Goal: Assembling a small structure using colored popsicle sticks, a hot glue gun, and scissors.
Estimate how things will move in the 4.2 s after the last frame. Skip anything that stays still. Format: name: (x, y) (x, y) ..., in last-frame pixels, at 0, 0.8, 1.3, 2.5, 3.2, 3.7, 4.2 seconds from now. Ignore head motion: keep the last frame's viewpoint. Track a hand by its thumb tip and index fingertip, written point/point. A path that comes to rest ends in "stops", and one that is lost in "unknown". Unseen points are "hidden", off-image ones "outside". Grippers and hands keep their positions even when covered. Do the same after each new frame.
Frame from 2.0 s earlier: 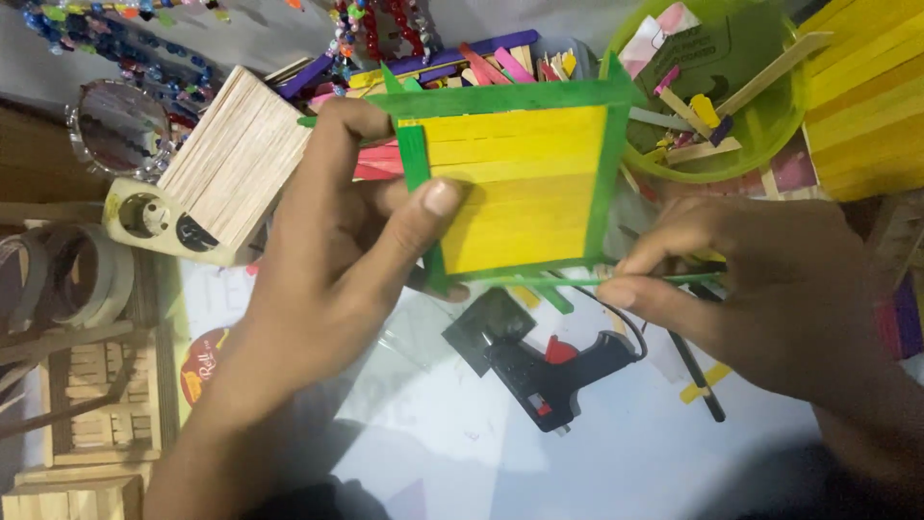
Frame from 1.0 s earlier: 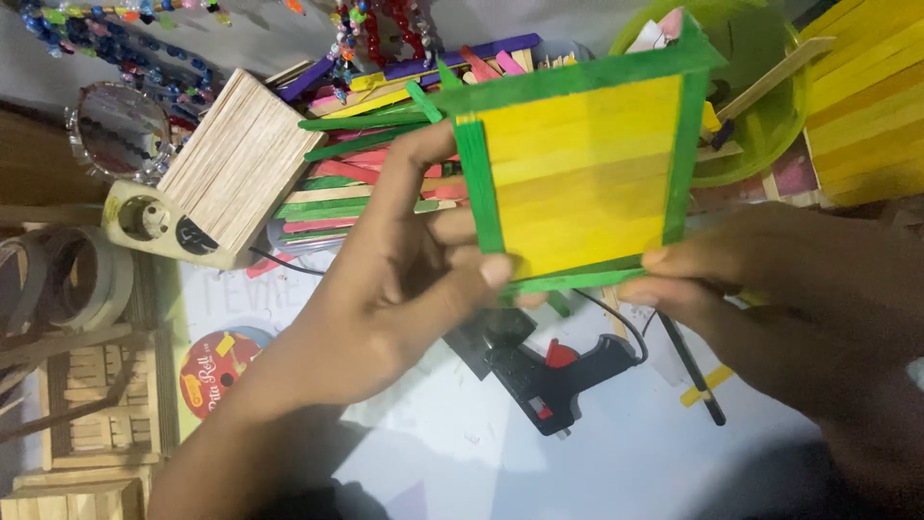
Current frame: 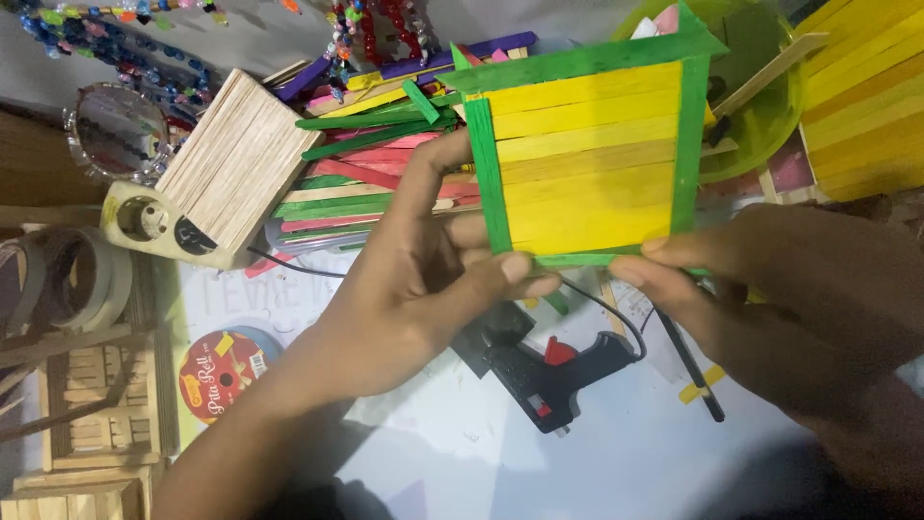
yellow and green popsicle stick structure: (585, 156) (559, 127) (562, 131) (561, 142) (576, 137) (577, 151) (575, 155)
green popsicle stick: (621, 261) (612, 233) (615, 238) (606, 246) (612, 242) (612, 250) (611, 254)
left hand: (524, 267)/(508, 131) (491, 248)/(472, 111) (496, 254)/(473, 114) (473, 256)/(493, 128) (506, 267)/(503, 128) (453, 256)/(508, 139) (526, 281)/(516, 133)
right hand: (617, 257)/(655, 262) (687, 246)/(711, 221) (680, 243)/(699, 235) (668, 240)/(696, 300) (683, 242)/(690, 220) (702, 259)/(679, 229) (683, 266)/(667, 242)

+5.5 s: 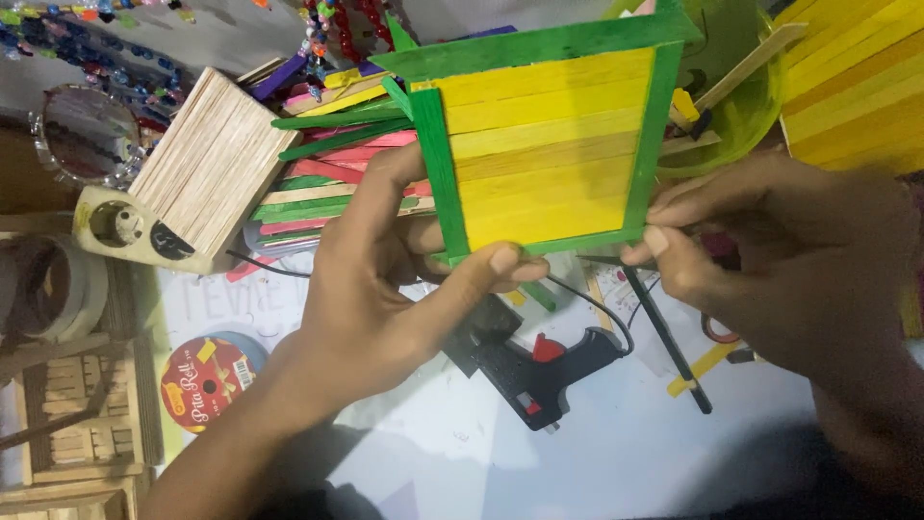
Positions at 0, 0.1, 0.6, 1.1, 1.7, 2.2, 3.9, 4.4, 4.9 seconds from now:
yellow and green popsicle stick structure: (540, 147) (542, 151) (541, 148) (431, 165) (409, 182) stops
green popsicle stick: (577, 241) (579, 242) (578, 229) (584, 241) (566, 315) (516, 299) (484, 287) (458, 301) (484, 293)
black-handled scissors: (707, 315) (707, 315) (707, 315) (707, 315) (707, 315) (707, 315) (650, 358) (559, 340) (553, 335)
left hand: (507, 260)/(472, 144) (508, 260)/(476, 146) (517, 260)/(470, 156) (407, 200)/(380, 125) (552, 346)/(541, 308) (503, 312)/(522, 319) (469, 313)/(492, 294) (445, 326)/(465, 302) (477, 310)/(494, 298)
right hand: (657, 224)/(666, 218) (653, 223)/(661, 220) (642, 210)/(657, 211) (672, 222)/(711, 205) (603, 299)/(685, 323) (710, 290)/(714, 282) (654, 448)/(646, 352) (560, 451)/(551, 348) (560, 452)/(543, 319)

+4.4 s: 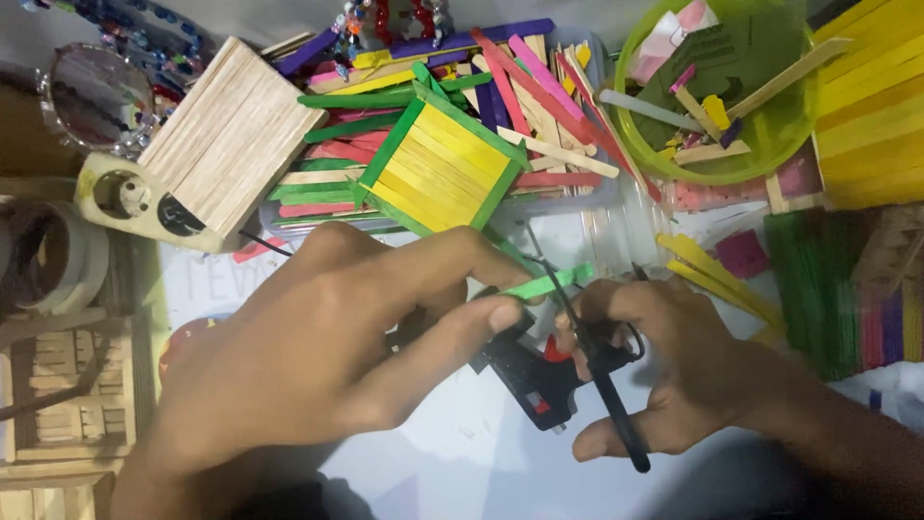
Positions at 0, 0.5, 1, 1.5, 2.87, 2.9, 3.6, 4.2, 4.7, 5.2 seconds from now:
green popsicle stick: (513, 293) (536, 287) (536, 286) (539, 285) (539, 281) (539, 281) (540, 280) (549, 285) (532, 266) (472, 262)
black-handled scissors: (585, 339) (587, 331) (586, 329) (585, 331) (583, 326) (584, 325) (582, 320) (588, 321) (795, 148) (723, 290)
small green stick offcut: hidden hidden hidden hidden hidden hidden hidden hidden (796, 83) (725, 149)
left hand: (502, 318)/(516, 295) (533, 305)/(543, 293) (532, 306)/(545, 298) (531, 304)/(532, 305) (531, 298)/(530, 311) (531, 299)/(528, 310) (532, 295)/(538, 306) (544, 299)/(549, 310) (531, 281)/(582, 240) (510, 261)/(482, 258)
right hand: (576, 451)/(569, 348) (581, 452)/(569, 318) (578, 453)/(573, 324) (570, 444)/(563, 346) (570, 431)/(572, 318) (571, 432)/(574, 315) (568, 429)/(576, 317) (574, 427)/(607, 256) (714, 227)/(792, 84) (753, 343)/(761, 355)

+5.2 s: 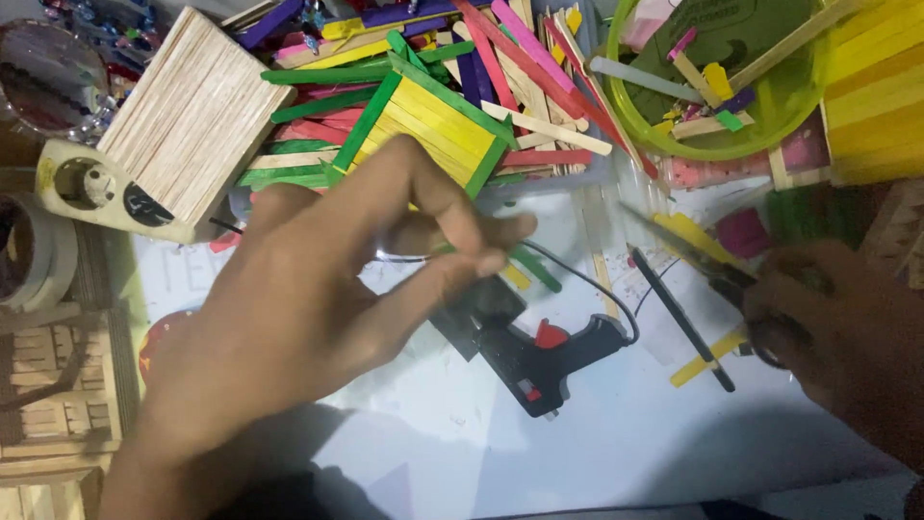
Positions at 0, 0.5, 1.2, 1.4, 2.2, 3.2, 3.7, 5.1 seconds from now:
green popsicle stick: (445, 253) (624, 312) (518, 296) (512, 301) (508, 310) (514, 311) (595, 328) (523, 314)
black-handled scissors: (722, 272) (671, 257) stops
left hand: (487, 251)/(455, 249) (585, 335)/(519, 331) (432, 292)/(445, 300) (421, 292)/(435, 312) (435, 297)/(443, 306) (446, 298)/(447, 305) (443, 299)/(442, 299) (445, 304)/(452, 301)
right hand: (753, 325)/(761, 338) (596, 347)/(620, 290) (507, 301)/(504, 296) (507, 290)/(505, 289) (506, 292)/(504, 302) (517, 291)/(510, 306) (598, 317)/(571, 292) (503, 306)/(519, 311)

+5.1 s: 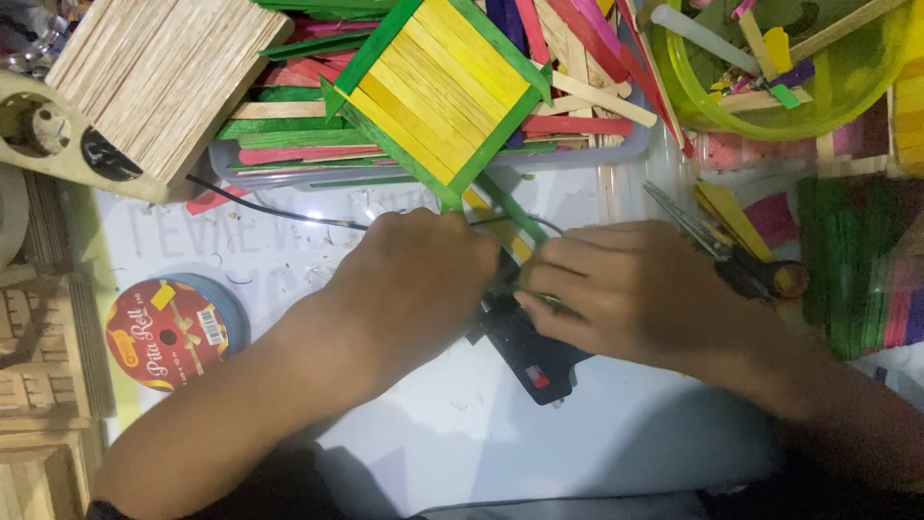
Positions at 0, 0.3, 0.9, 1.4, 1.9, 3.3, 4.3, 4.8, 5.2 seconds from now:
yellow and green popsicle stick structure: (436, 90) (436, 90) (436, 90) (436, 90) (436, 90) (444, 79) (449, 104) (518, 136) (531, 200)
green popsicle stick: (546, 300) (533, 294) (543, 297) (530, 299) (538, 302) (612, 222) (645, 228) stops
black hot glue gun: (537, 354) (537, 354) (537, 354) (537, 354) (537, 354) (537, 354) (609, 348) (847, 172) outside
left hand: (454, 283)/(461, 280) (463, 310)/(471, 268) (463, 300)/(456, 284) (446, 275)/(451, 287) (461, 293)/(453, 284) (380, 47)/(367, 20) (367, 78)/(347, 63) (425, 140)/(410, 132) (420, 202)/(465, 131)
right hand: (523, 290)/(542, 296) (514, 278)/(533, 295) (514, 272)/(543, 294) (518, 283)/(523, 284) (522, 287)/(544, 296) (675, 296)/(637, 282) (648, 358)/(584, 309) (746, 235)/(695, 239) (805, 160)/(760, 188)

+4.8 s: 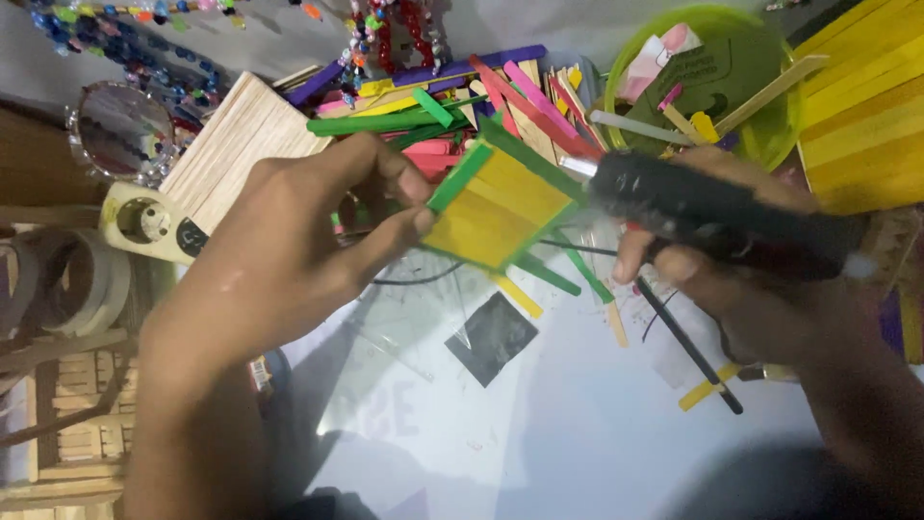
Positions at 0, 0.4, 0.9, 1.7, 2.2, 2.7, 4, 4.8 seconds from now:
yellow and green popsicle stick structure: (498, 205) (508, 252) (528, 264) (482, 185) (449, 122) (482, 139) (472, 129) (471, 129)
black hot glue gun: (715, 217) (765, 174) (699, 203) (809, 138) (748, 269) (729, 271) (706, 307) (699, 299)
left hand: (423, 214)/(413, 209) (418, 255)/(448, 207) (457, 249)/(488, 210) (441, 230)/(441, 169) (435, 225)/(408, 119) (467, 243)/(452, 131) (442, 229)/(467, 205) (446, 230)/(468, 210)
right hand: (655, 265)/(631, 273) (676, 211)/(660, 231) (610, 235)/(611, 192) (694, 193)/(709, 270) (685, 264)/(655, 227) (673, 293)/(655, 225) (664, 325)/(672, 250) (649, 342)/(656, 263)

